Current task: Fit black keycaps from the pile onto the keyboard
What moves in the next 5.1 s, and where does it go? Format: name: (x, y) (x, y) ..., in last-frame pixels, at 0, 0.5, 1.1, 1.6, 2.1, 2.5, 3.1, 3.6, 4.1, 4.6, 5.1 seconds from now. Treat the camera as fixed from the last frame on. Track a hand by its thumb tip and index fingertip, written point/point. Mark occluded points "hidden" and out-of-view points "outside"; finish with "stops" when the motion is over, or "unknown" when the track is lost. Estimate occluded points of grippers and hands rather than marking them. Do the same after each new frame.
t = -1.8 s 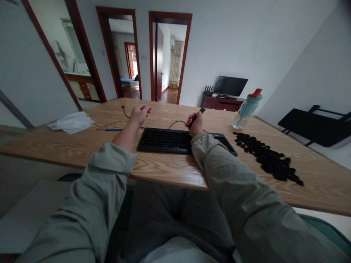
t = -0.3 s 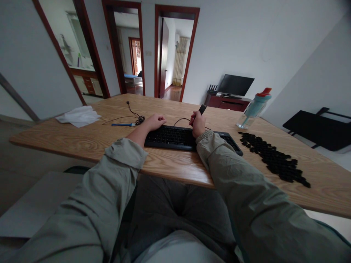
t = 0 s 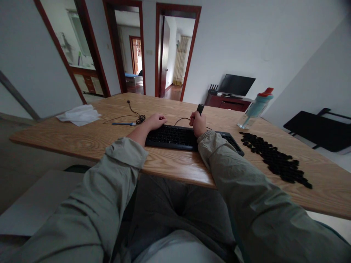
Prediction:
black-handled screwdriver: (199, 113) (194, 111) (183, 112) (216, 94) (229, 107) (229, 107) (226, 107) (224, 108) (209, 109) (202, 113) (199, 113)
right hand: (193, 111)/(193, 117) (188, 110)/(190, 117) (177, 114)/(182, 118) (205, 98)/(208, 104) (220, 109)/(220, 114) (219, 110)/(219, 114) (219, 110)/(218, 114) (219, 110)/(217, 113) (209, 98)/(207, 105) (197, 107)/(198, 115) (194, 110)/(194, 115)

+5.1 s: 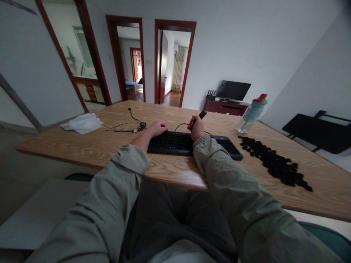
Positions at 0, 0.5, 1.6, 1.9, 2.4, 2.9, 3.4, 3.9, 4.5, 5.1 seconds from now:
black-handled screwdriver: (198, 119) (197, 119) (199, 119) (198, 120) (196, 120) (196, 119) (196, 118) (195, 120) (188, 118) (193, 119)

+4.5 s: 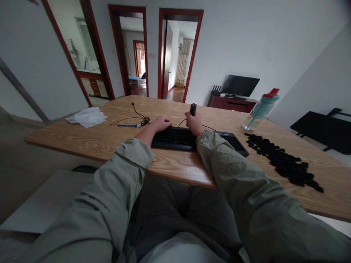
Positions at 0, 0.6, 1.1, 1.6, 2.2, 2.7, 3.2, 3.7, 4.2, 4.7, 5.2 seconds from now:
black-handled screwdriver: (192, 113) (198, 114) (203, 121) (259, 141) (261, 108) (203, 110) (200, 114) (198, 114) (202, 118) (197, 114) (194, 116)
right hand: (184, 114)/(188, 118) (193, 118)/(193, 118) (206, 128)/(205, 127) (257, 147)/(263, 144) (249, 114)/(250, 117) (198, 105)/(197, 111) (197, 111)/(196, 114) (196, 111)/(195, 115) (196, 114)/(197, 120) (192, 109)/(191, 117) (186, 112)/(188, 120)

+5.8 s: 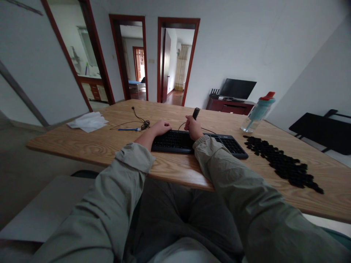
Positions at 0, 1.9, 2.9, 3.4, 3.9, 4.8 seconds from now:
black-handled screwdriver: (194, 117) (214, 126) (238, 107) (216, 114) (200, 119) (196, 119)
left hand: (171, 129)/(171, 131) (172, 128)/(170, 131) (172, 128)/(170, 131) (171, 129)/(169, 132) (177, 130)/(178, 130) (180, 132)/(182, 132)
right hand: (186, 116)/(189, 122) (211, 134)/(212, 133) (226, 112)/(228, 114) unknown

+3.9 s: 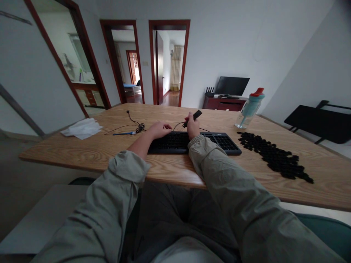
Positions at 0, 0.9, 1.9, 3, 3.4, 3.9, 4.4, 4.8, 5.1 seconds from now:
black-handled screwdriver: (192, 118) (189, 118) hidden hidden (183, 134) (254, 151) (254, 148) (233, 114) (193, 114)
left hand: (171, 131)/(172, 131) (174, 133)/(176, 133) (166, 130)/(166, 130) (165, 128)/(166, 130) (164, 128)/(165, 129) (164, 126)/(164, 128) (165, 127)/(163, 129) (165, 128)/(164, 130) (166, 128)/(164, 133)

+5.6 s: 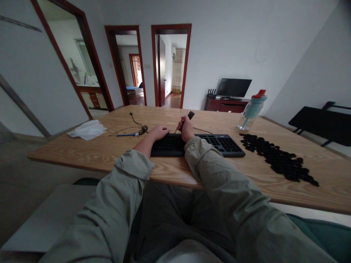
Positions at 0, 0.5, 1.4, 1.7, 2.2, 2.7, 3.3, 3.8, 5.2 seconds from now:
black-handled screwdriver: (186, 121) (186, 121) (183, 119) (180, 118) (175, 116) (183, 132) (194, 139) hidden (186, 123)
left hand: (170, 131)/(168, 135) (170, 131)/(167, 136) (170, 136)/(177, 136) (166, 133)/(170, 133) (166, 133)/(170, 134) (165, 133)/(169, 134) (164, 132)/(168, 134) (164, 132)/(168, 133) (173, 136)/(174, 134)
right hand: (182, 117)/(184, 121) (181, 118)/(183, 122) (179, 115)/(180, 122) (172, 119)/(176, 124) (169, 119)/(173, 123) (182, 134)/(180, 133) (197, 142)/(194, 139) unknown

